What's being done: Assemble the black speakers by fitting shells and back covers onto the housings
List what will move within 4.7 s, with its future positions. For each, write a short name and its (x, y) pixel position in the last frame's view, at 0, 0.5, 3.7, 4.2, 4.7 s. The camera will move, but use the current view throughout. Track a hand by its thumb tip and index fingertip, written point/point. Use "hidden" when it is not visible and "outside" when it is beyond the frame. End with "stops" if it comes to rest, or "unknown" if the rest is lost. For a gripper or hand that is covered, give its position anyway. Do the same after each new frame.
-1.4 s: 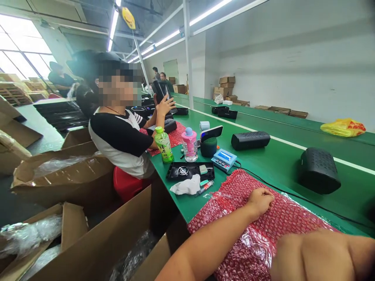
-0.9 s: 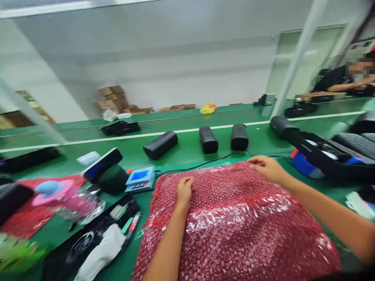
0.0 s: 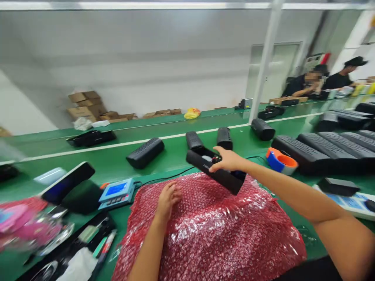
black speaker housing with two drivers: (216, 169) (152, 225) (163, 218) stops
left hand: (177, 185)/(176, 183) (150, 201)/(150, 197) unknown
right hand: (212, 169)/(215, 147) (153, 224)/(152, 195) outside unknown

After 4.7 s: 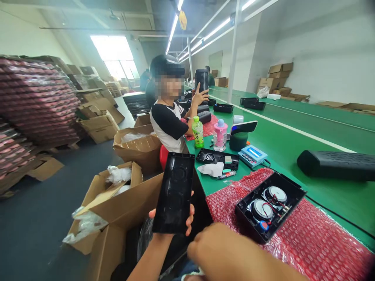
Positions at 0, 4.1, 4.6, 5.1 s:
black speaker housing with two drivers: (271, 205) (276, 212) stops
right hand: outside/(191, 264) (262, 235)/(279, 235) (263, 235)/(280, 234) (266, 239)/(280, 233)

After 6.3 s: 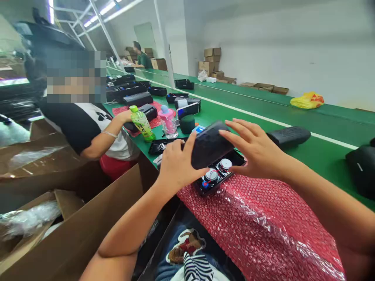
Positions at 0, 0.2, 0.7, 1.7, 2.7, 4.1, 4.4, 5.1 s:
black speaker housing with two drivers: (218, 173) (218, 173) (216, 181) (210, 178) (218, 172) (229, 165) (224, 167) (215, 164)
black patterned speaker shell: (206, 146) (206, 161) (216, 171) (213, 171) (220, 165) (225, 160) (217, 160) (210, 157)
left hand: (206, 169)/(193, 134) (225, 173)/(212, 139) (210, 203)/(180, 170) (208, 199)/(188, 173) (231, 175)/(216, 146) (227, 175)/(215, 152) (219, 163)/(212, 150) (215, 160)/(214, 147)
right hand: (228, 165)/(219, 133) (228, 170)/(209, 142) (238, 171)/(217, 154) (230, 171)/(212, 151) (211, 157)/(212, 159) unknown

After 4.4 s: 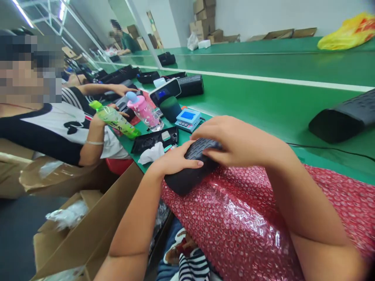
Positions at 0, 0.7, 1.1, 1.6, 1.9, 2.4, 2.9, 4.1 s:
black speaker housing with two drivers: (195, 173) (192, 165) (190, 163) (194, 164) (194, 163) stops
black patterned speaker shell: (195, 158) (191, 152) (190, 151) (193, 151) stops
left hand: (201, 160)/(196, 140) (196, 156)/(197, 137) (193, 161)/(198, 139) (195, 164)/(196, 140) (195, 163)/(196, 140) (194, 163)/(196, 139) (194, 163)/(195, 141) (192, 160)/(195, 139)
right hand: (205, 154)/(191, 148) (208, 151)/(201, 130) (207, 150)/(201, 131) (208, 149)/(201, 132) (208, 149)/(202, 133) (207, 149)/(201, 132) (207, 148)/(200, 132) (201, 141)/(198, 127)

